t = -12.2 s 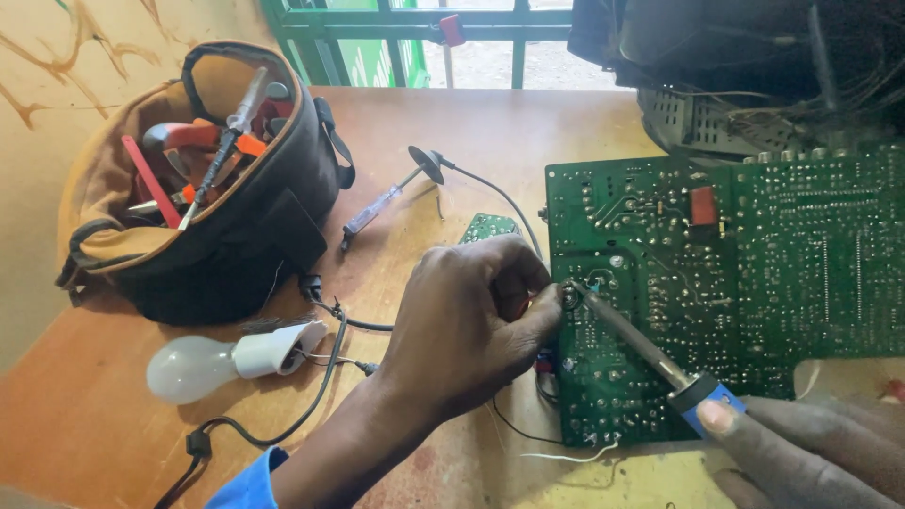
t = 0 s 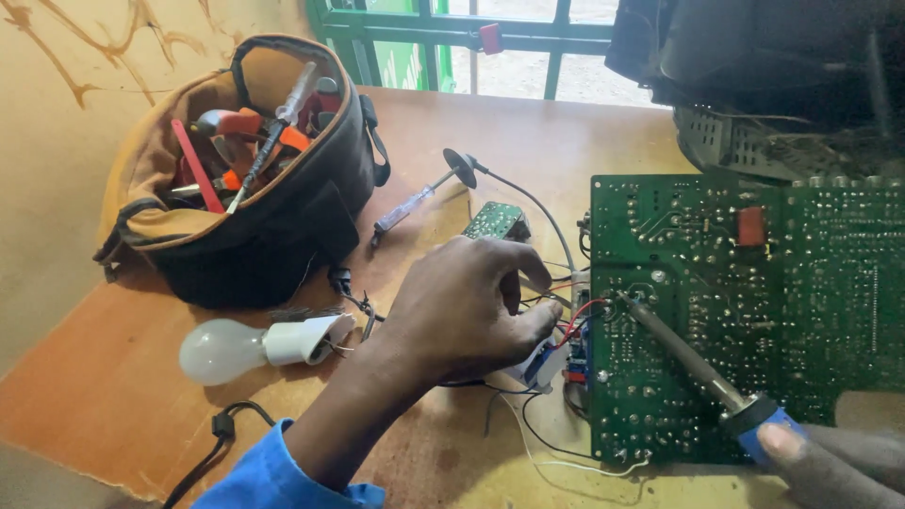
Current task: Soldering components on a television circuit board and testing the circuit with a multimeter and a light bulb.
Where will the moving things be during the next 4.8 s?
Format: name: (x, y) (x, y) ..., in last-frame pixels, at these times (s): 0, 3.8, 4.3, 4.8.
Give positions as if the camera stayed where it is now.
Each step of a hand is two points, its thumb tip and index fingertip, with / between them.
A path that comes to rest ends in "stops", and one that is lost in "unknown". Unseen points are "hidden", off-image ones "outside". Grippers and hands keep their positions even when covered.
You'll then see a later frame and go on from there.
left hand: (558, 308)/(550, 295) outside unknown

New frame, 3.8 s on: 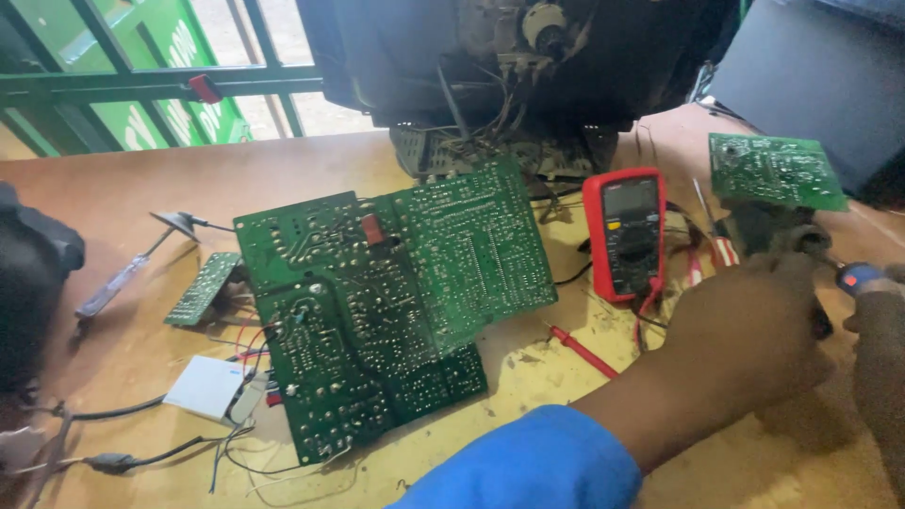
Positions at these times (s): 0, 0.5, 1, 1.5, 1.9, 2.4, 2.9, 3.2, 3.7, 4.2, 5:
small white plastic box: (206, 387) (206, 387) (206, 387) (200, 391) (185, 386) (204, 378) (222, 379) (214, 377) (224, 373) (234, 361) (228, 376)

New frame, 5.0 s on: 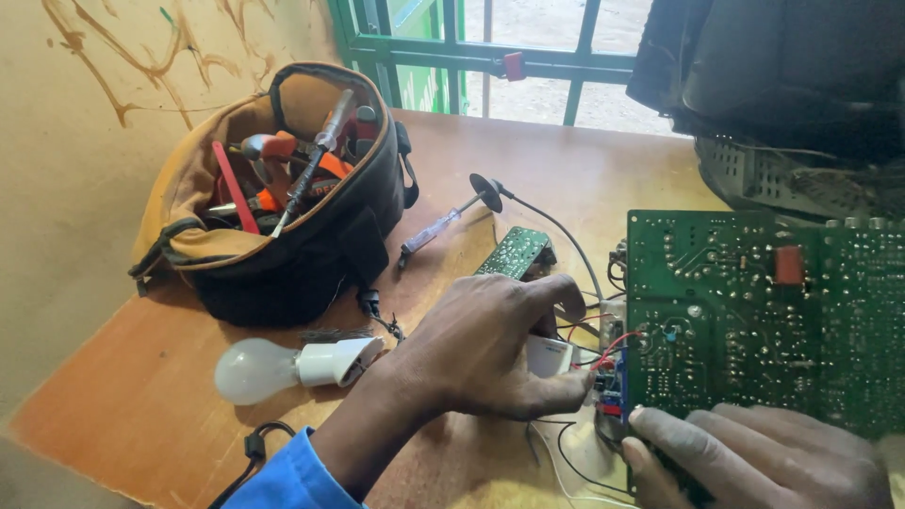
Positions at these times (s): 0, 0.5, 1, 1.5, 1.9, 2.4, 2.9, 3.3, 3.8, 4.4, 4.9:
small green circuit board: (515, 254) (515, 254) (515, 254) (515, 254) (515, 254) (540, 249) (532, 242) stops
left hand: (590, 385)/(578, 322) (576, 363)/(569, 320) (558, 323)/(557, 327) (528, 275)/(555, 272) (510, 252)/(533, 242) (540, 238)/(543, 252) (523, 269)/(521, 272) (488, 227)/(494, 236) (521, 306)/(541, 302) (527, 306)/(562, 301) (619, 385)/(587, 348)
right hand: (626, 430)/(640, 416) (624, 438)/(638, 427) (619, 436)/(632, 425) (647, 404)/(652, 394) (656, 406)/(662, 395) (644, 423)/(657, 417) (637, 433)/(655, 430) (625, 438)/(636, 413) (630, 434)/(636, 408) (635, 434)/(634, 394) (631, 436)/(634, 402)

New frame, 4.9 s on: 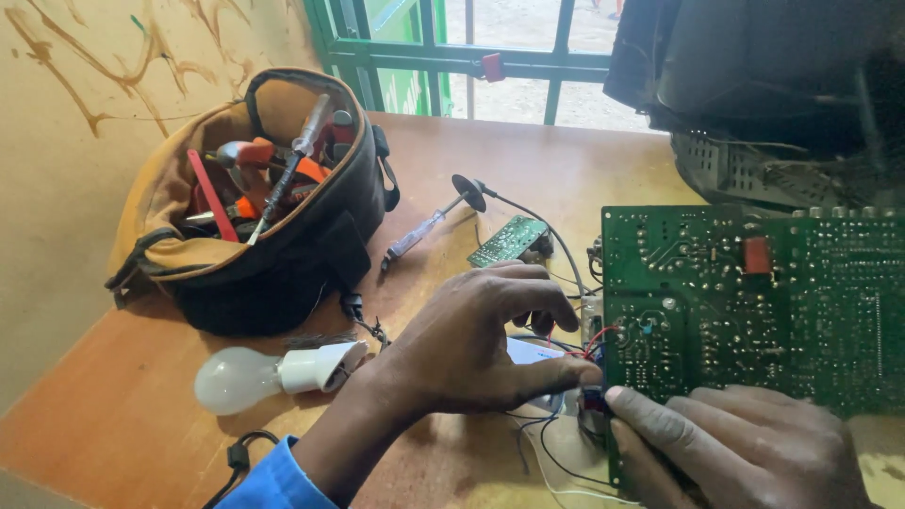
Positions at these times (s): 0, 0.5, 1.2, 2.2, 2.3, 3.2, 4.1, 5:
black cable with thin lead: (512, 416) (512, 416) (512, 416) (489, 433) (483, 458) (499, 440) stops
left hand: (595, 376)/(564, 341) (574, 333)/(551, 349) (547, 414)/(581, 334) (565, 376)/(588, 334) (562, 380)/(582, 336) (600, 354)/(576, 356) (568, 342)/(565, 346) (594, 349)/(571, 352)
right hand: (610, 426)/(612, 392) (695, 416)/(683, 379) (673, 459)/(652, 400) outside outside outside/(610, 436) (706, 436)/(681, 376) (667, 494)/(654, 432)

